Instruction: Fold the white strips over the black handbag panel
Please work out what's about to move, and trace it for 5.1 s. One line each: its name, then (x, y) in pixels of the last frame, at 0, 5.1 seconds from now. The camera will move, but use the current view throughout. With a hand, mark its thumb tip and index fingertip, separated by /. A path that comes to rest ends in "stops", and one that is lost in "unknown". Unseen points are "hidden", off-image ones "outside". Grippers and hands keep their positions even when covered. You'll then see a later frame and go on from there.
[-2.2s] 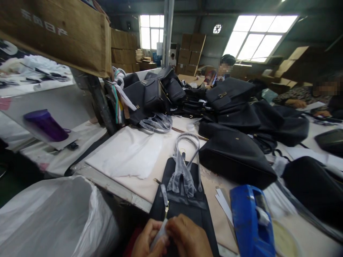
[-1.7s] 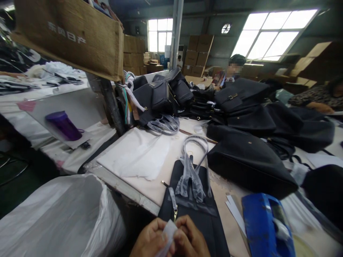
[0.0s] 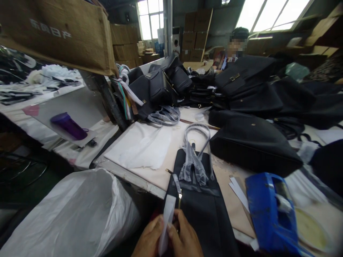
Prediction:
right hand: (170, 226)/(168, 215) outside

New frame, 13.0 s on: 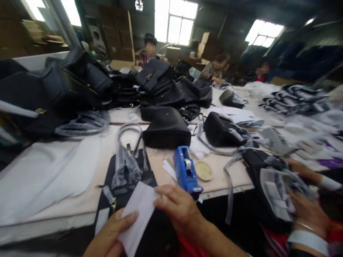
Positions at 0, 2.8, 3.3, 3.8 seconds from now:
white paper strip: (137, 216) (156, 216) (158, 213) (161, 212)
right hand: (164, 207)/(157, 205) (167, 200)/(166, 206) (166, 198)/(166, 199) (168, 197)/(169, 194)

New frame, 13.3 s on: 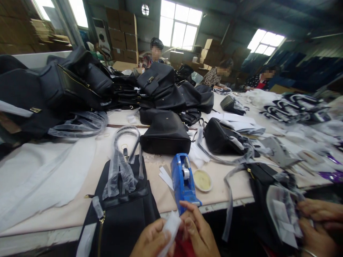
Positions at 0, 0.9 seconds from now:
white paper strip: (170, 232) (159, 244)
left hand: (170, 231)/(177, 237) (156, 235)/(166, 243)
right hand: (186, 217)/(179, 204) (178, 228)/(169, 220)

